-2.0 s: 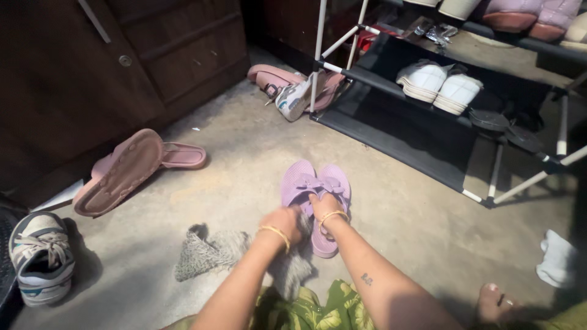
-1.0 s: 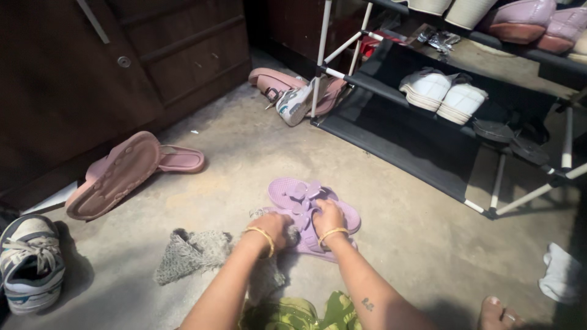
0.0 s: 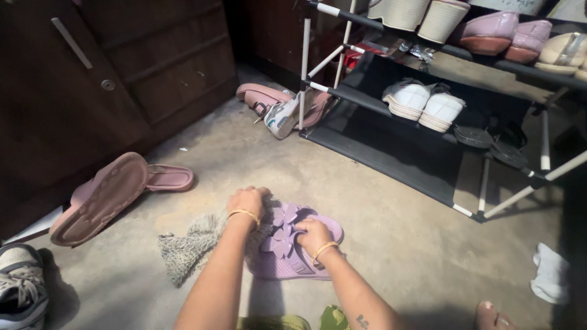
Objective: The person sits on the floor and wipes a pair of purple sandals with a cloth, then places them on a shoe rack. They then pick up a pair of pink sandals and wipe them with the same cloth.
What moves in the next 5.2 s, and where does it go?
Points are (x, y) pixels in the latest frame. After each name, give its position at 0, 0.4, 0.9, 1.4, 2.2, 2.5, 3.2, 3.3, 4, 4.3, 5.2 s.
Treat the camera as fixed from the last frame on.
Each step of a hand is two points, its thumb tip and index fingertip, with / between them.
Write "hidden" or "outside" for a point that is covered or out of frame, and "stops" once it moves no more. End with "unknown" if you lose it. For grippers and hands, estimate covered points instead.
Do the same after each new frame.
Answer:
purple flower sandal: (284, 258) (283, 255) (281, 255) (286, 257) (285, 253) (284, 246) (285, 230) (287, 226) (284, 214) (287, 224) (282, 212)
purple flower sandal: (301, 219) (302, 217) (295, 215) (300, 215) (298, 213) (300, 210) (317, 208) (316, 207) (318, 207) (318, 207) (318, 203)
grey knitted cloth: (204, 240) (214, 230) (194, 252) (201, 259) (199, 282) (191, 281) (221, 301) (224, 300) (235, 298) (220, 306) (264, 289)
left hand: (258, 203)/(269, 194) (266, 203)/(279, 197) (244, 216)/(247, 200) (256, 228)/(270, 223) (257, 227)/(255, 214) (237, 230)/(241, 212) (263, 230)/(264, 212) (277, 237)/(274, 218) (283, 257)/(290, 240) (272, 253)/(278, 247) (316, 257)/(327, 240)
right hand: (298, 238)/(296, 227) (298, 236)/(297, 224) (297, 234)/(298, 221) (299, 234)/(299, 222) (296, 232)/(303, 222) (296, 230)/(305, 221) (300, 221)/(309, 214) (299, 221)/(308, 215) (302, 220)/(311, 214) (301, 220)/(310, 214) (308, 209)/(315, 216)

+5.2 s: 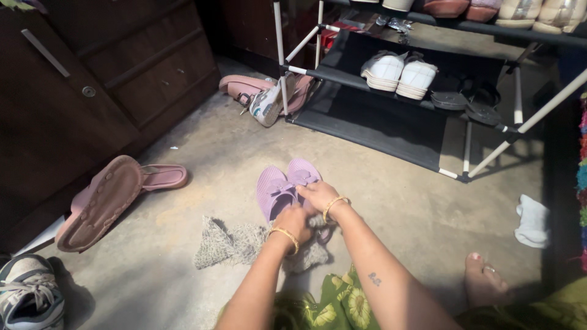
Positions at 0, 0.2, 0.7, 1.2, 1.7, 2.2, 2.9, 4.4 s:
purple flower sandal: (273, 194) (275, 196) (274, 195) (276, 214) (274, 202) (268, 196) (278, 163) (316, 47)
purple flower sandal: (307, 182) (307, 181) (306, 189) (305, 196) (306, 190) (312, 190) (311, 156) (349, 41)
grey knitted cloth: (243, 245) (240, 245) (261, 261) (182, 248) (204, 225) stops
left hand: (309, 231)/(318, 214) (297, 241)/(313, 233) (280, 237)/(299, 231) (233, 208)/(225, 202) (284, 232)/(279, 227) (288, 237)/(260, 216) (284, 176)/(290, 173) (324, 72)/(311, 57)
right hand: (298, 189)/(306, 195) (296, 189)/(304, 189) (296, 193)/(307, 187) (307, 196)/(312, 190) (297, 230)/(310, 204) (308, 232)/(320, 202) (308, 168)/(312, 161) (326, 65)/(344, 58)

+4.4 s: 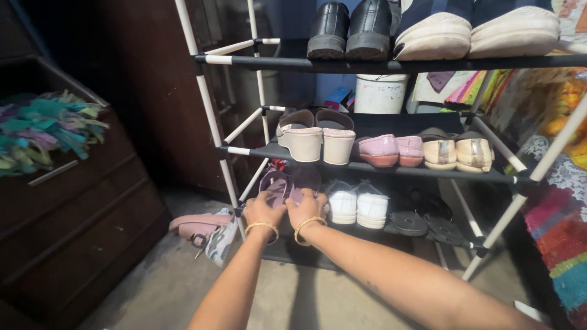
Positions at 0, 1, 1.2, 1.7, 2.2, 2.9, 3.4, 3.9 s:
left hand: (286, 207)/(271, 192) (280, 207)/(269, 192) (283, 204)/(270, 191) (274, 210)/(264, 197) (284, 211)/(277, 202) (249, 220)/(248, 213) outside outside
right hand: (287, 202)/(303, 191) (310, 216)/(308, 205) (302, 214)/(302, 204) (299, 224)/(296, 211) (306, 221)/(303, 210) (269, 239)/(270, 228) (227, 300)/(222, 286) outside/(194, 316)

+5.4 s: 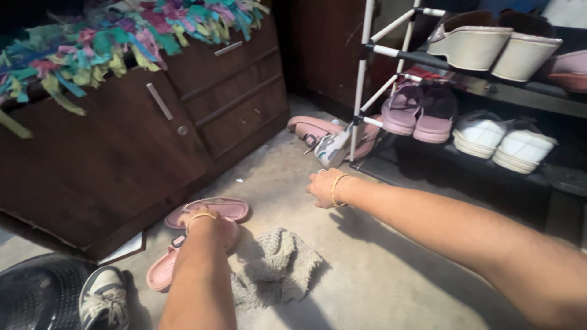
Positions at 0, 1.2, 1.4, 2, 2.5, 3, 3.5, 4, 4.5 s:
grey knitted cloth: (273, 268) (273, 268) (260, 282) (275, 279) (287, 275) (264, 281) (272, 283) (272, 280) (303, 291)
pink buckle sandal: (179, 259) (339, 231) (334, 232) (353, 249) (348, 250) (344, 242) (349, 249) (354, 249) (358, 215)
left hand: (218, 224)/(211, 211) (320, 254)/(318, 231) (307, 288)/(303, 258) (322, 212)/(310, 208) (343, 248)/(332, 224) (293, 239)/(276, 230) (323, 236)/(313, 223) (344, 253)/(329, 242) (340, 228)/(303, 204)
right hand: (319, 205)/(314, 193) (350, 258)/(344, 241) (356, 291)/(351, 271) (360, 272)/(366, 255) (359, 281)/(364, 247) (358, 280)/(363, 242) (372, 280)/(366, 255) (353, 232)/(356, 237) (383, 215)/(374, 215)

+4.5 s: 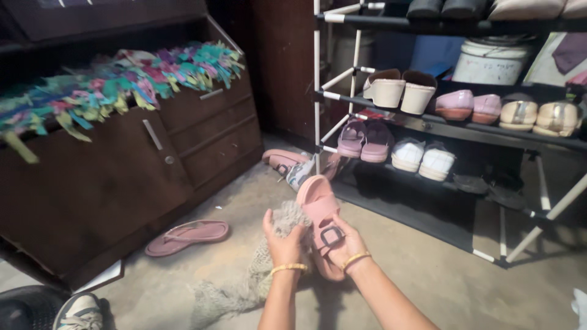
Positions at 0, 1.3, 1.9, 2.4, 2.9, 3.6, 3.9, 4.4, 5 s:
grey knitted cloth: (266, 257) (307, 234) (290, 223) (323, 226) (343, 227) (311, 210) (297, 240) (304, 209) (298, 232)
pink buckle sandal: (323, 225) (338, 203) (330, 219) (352, 200) (350, 191) (354, 225) (335, 203) (352, 232) (334, 224)
left hand: (300, 225)/(271, 210) (310, 200)/(289, 187) (291, 202)/(274, 192) (335, 227)/(315, 204) (349, 245)/(333, 215) (306, 221)/(297, 192) (298, 232)/(293, 212) (301, 218)/(290, 194) (292, 226)/(286, 205)
right hand: (336, 217)/(330, 218) (353, 190)/(340, 188) (358, 195)/(326, 189) (388, 183)/(355, 170) (396, 177)/(361, 165) (308, 236)/(303, 216) (326, 220)/(322, 181) (309, 227)/(302, 210) (372, 200)/(327, 185)

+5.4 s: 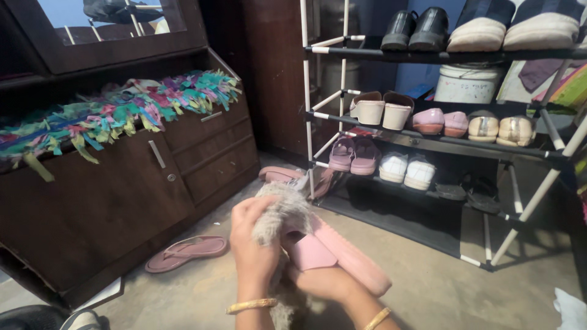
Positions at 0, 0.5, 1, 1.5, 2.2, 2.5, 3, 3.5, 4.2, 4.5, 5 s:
grey knitted cloth: (283, 213) (268, 243) (273, 218) (275, 212) (298, 251) (304, 212) (302, 217) (309, 240) (320, 250) (291, 223) (296, 216)
pink buckle sandal: (326, 246) (315, 224) (330, 218) (329, 219) (330, 214) (327, 215) (330, 220) (336, 210) (342, 217) (321, 219) (338, 219)
left hand: (276, 217)/(274, 198) (262, 229)/(254, 211) (274, 224)/(272, 203) (276, 225)/(276, 201) (299, 254)/(296, 236) (304, 220)/(298, 203) (296, 232)/(288, 209) (310, 247)/(303, 234) (318, 259)/(321, 243) (288, 218)/(281, 210) (317, 239)/(291, 215)
right hand: (290, 268)/(281, 242) (288, 254)/(287, 220) (304, 237)/(294, 204) (311, 236)/(298, 207) (344, 206)/(339, 186) (346, 199)/(310, 194) (348, 198)/(313, 194) (379, 193)/(338, 184) (377, 207)/(354, 195) (357, 202)/(320, 195) (316, 208)/(298, 202)

